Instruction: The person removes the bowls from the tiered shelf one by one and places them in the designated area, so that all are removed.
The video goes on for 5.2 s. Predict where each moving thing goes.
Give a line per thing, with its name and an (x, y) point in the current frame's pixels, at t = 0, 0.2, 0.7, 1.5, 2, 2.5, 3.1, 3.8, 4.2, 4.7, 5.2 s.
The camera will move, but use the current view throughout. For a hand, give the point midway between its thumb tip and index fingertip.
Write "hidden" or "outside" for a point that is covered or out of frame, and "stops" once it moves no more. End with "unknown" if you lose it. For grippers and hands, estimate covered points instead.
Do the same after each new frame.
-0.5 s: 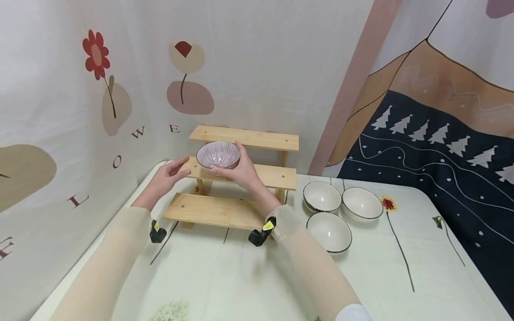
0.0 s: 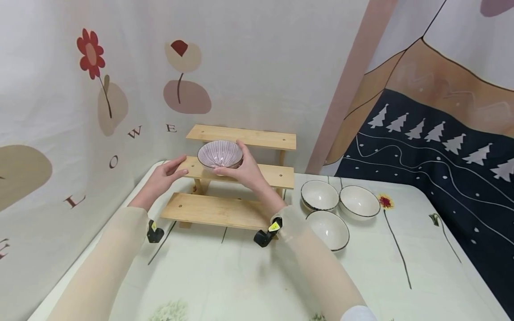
purple striped bowl: (220, 156) (222, 156) (227, 159) (234, 165) (243, 169) (254, 172) (269, 176) (293, 178) (310, 180) (330, 187) (350, 197)
right hand: (219, 153) (221, 154) (227, 157) (233, 163) (243, 166) (254, 171) (270, 174) (293, 177) (311, 179) (331, 186) (351, 198)

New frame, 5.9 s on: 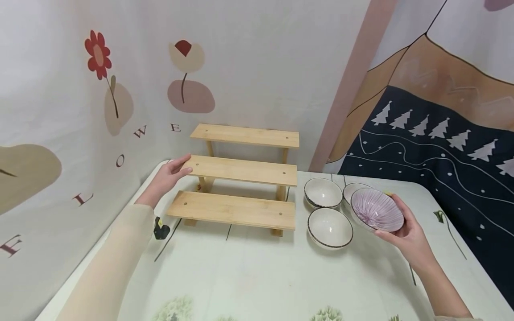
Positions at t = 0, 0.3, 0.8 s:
purple striped bowl: (377, 210) (380, 220) (383, 229)
right hand: (378, 212) (382, 221) (384, 229)

